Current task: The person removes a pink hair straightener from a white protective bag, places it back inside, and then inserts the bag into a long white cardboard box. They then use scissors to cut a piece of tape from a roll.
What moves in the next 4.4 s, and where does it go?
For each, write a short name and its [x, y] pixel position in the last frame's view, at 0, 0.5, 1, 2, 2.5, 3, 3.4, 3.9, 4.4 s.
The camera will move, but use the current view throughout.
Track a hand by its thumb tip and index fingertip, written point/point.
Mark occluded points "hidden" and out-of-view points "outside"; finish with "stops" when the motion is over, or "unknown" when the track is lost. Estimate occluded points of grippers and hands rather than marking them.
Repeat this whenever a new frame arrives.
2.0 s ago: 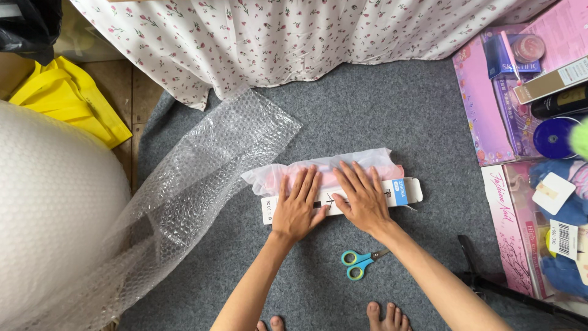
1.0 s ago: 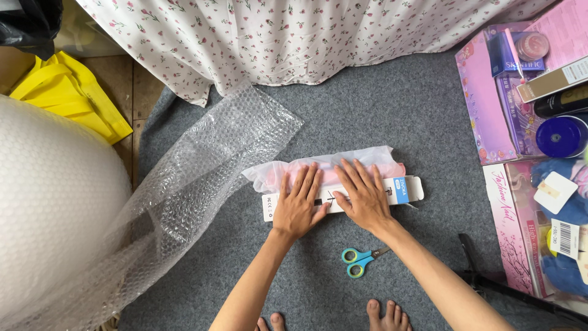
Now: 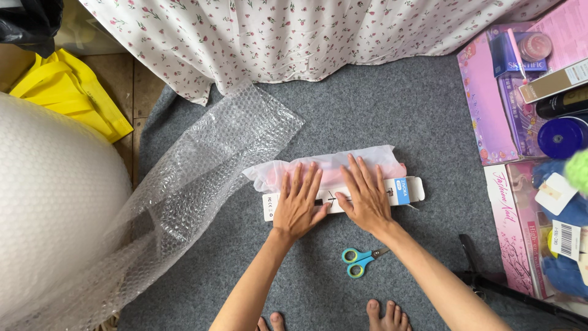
pink folding stick (straightener-like): [334, 175] [334, 175] [339, 174] [430, 130] [334, 144] [329, 151] stops
white translucent protective bag: [325, 166] [324, 168] [329, 169] [307, 166] [337, 190] [341, 194] [344, 174] [363, 146] [359, 155]
long white cardboard box: [340, 199] [339, 203] [334, 231] stops
left hand: [330, 204]/[316, 169] [309, 181]/[301, 158] [273, 191]/[272, 158] [247, 193]/[257, 156] [317, 195]/[323, 173] [306, 200]/[305, 172] [311, 193]/[317, 164] [358, 163]/[368, 99] [318, 189]/[341, 109]
right hand: [337, 193]/[349, 163] [343, 207]/[340, 187] [402, 165]/[398, 157] [459, 163]/[457, 147] [368, 149]/[357, 139] [367, 170]/[370, 159] [408, 158]/[401, 155] [403, 147]/[369, 149] [375, 162]/[366, 152]

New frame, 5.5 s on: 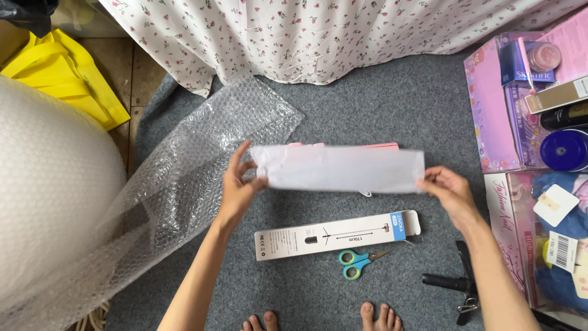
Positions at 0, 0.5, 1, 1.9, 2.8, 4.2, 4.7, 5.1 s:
pink folding stick (straightener-like): [335, 145] [335, 145] [346, 152] [367, 184] [383, 177] [382, 181] [382, 185] [382, 176]
white translucent protective bag: [337, 169] [344, 189] [344, 194] stops
left hand: [263, 181]/[251, 149] [275, 208]/[275, 174] [275, 169]/[248, 152] [326, 200]/[323, 156] [282, 174]/[274, 157] [288, 181]/[280, 170] [274, 187]/[286, 168] [330, 210]/[295, 177]
right hand: [422, 184]/[422, 178] [339, 162]/[334, 135] [351, 165]/[357, 151] [373, 185]/[371, 171] [425, 177]/[423, 170] [415, 177]/[413, 170] [417, 183]/[417, 173] [419, 179]/[419, 169]

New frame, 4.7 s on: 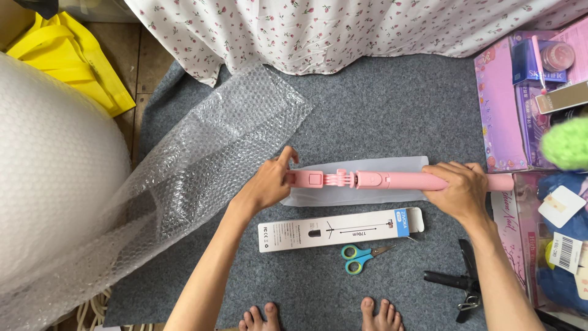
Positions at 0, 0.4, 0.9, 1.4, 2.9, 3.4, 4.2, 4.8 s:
pink folding stick (straightener-like): [393, 180] [393, 172] [393, 174] [391, 178] [388, 181] [390, 176] [383, 177] [372, 181]
left hand: [281, 181]/[293, 163] [337, 206]/[302, 171] [336, 192]/[300, 169] [337, 188]/[305, 170] [321, 174]/[270, 167] [279, 163]/[296, 150] [334, 188]/[309, 172] [356, 179]/[335, 170]
right hand: [425, 181]/[425, 171] [426, 177]/[427, 167] [425, 175]/[424, 168] [424, 178]/[422, 170] [427, 182]/[426, 175] [430, 180]/[432, 172] [421, 180]/[418, 173] [411, 181]/[407, 175]

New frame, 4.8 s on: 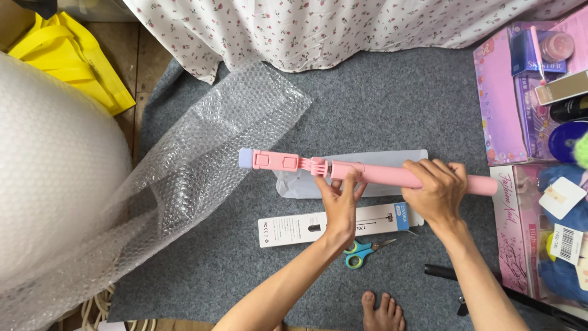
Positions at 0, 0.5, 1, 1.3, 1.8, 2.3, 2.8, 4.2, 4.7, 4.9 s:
pink folding stick (straightener-like): [369, 174] [356, 171] [345, 184] [354, 178] [349, 193] [354, 183] [351, 195] [352, 197] [353, 201] [359, 199]
left hand: [353, 172]/[332, 164] [299, 177]/[312, 166] [346, 130]/[355, 152] [359, 124]/[371, 149] [343, 130]/[366, 150] [355, 155]/[366, 142] [347, 156]/[360, 152] [351, 133]/[358, 154] [337, 137]/[336, 138] [336, 167]/[360, 148]
right hand: [409, 174]/[404, 167] [395, 183]/[393, 171] [357, 188]/[336, 193] [360, 178]/[342, 184] [358, 176]/[343, 187] [363, 182]/[344, 179] [359, 181]/[343, 180] [357, 183]/[341, 192] [357, 184]/[343, 193] [360, 181]/[348, 194]

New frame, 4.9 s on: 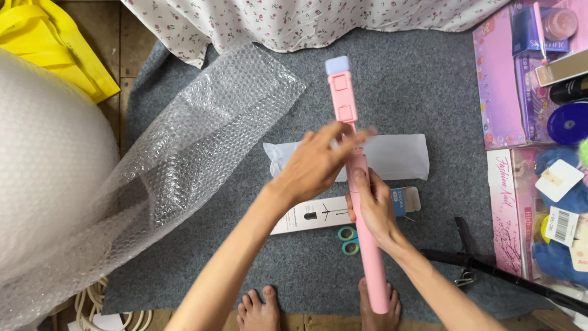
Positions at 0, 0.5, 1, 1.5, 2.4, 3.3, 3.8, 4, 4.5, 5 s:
pink folding stick (straightener-like): [359, 187] [358, 202] [364, 202] [357, 192] [364, 231] [364, 222] [370, 172] [378, 173] [397, 172] [441, 162]
white translucent protective bag: [367, 157] [367, 157] [367, 157] [367, 157] [367, 157] [367, 157] [367, 157] [367, 157] [344, 83] [310, 116]
left hand: [336, 154]/[361, 134] [349, 160]/[357, 154] [351, 152]/[359, 134] [351, 148]/[367, 155] [347, 152]/[361, 132] [348, 138]/[338, 132] [309, 78]/[301, 50] [317, 81]/[329, 36] [293, 152]/[305, 150] [341, 153]/[333, 124]
right hand: [360, 169]/[348, 182] [360, 176]/[343, 183] [367, 180]/[351, 186] [365, 172]/[349, 174] [337, 205]/[342, 199] [354, 183]/[357, 141] [361, 185]/[356, 173] [381, 177]/[362, 166] [401, 186]/[379, 173] [423, 169]/[430, 156]

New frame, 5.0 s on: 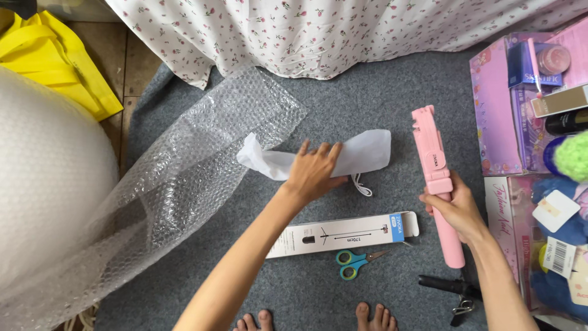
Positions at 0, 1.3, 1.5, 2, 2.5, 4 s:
pink folding stick (straightener-like): [439, 188] [442, 200] [434, 199] [359, 203] [314, 201] [314, 206]
white translucent protective bag: [317, 159] [298, 191] [301, 196] [288, 186] [308, 199] [319, 203]
small coiled white cable: [360, 185] [360, 185] [360, 185] [360, 185] [360, 185] [376, 169]
left hand: [341, 177]/[333, 148] [319, 200]/[323, 179] [345, 210]/[344, 181] [335, 204]/[343, 185] [367, 216]/[379, 187] [371, 200]/[383, 182]
right hand: [422, 194]/[428, 181] [420, 214]/[417, 182] [410, 217]/[405, 185] [394, 225]/[394, 189] [372, 217]/[375, 195] [378, 172]/[372, 162]

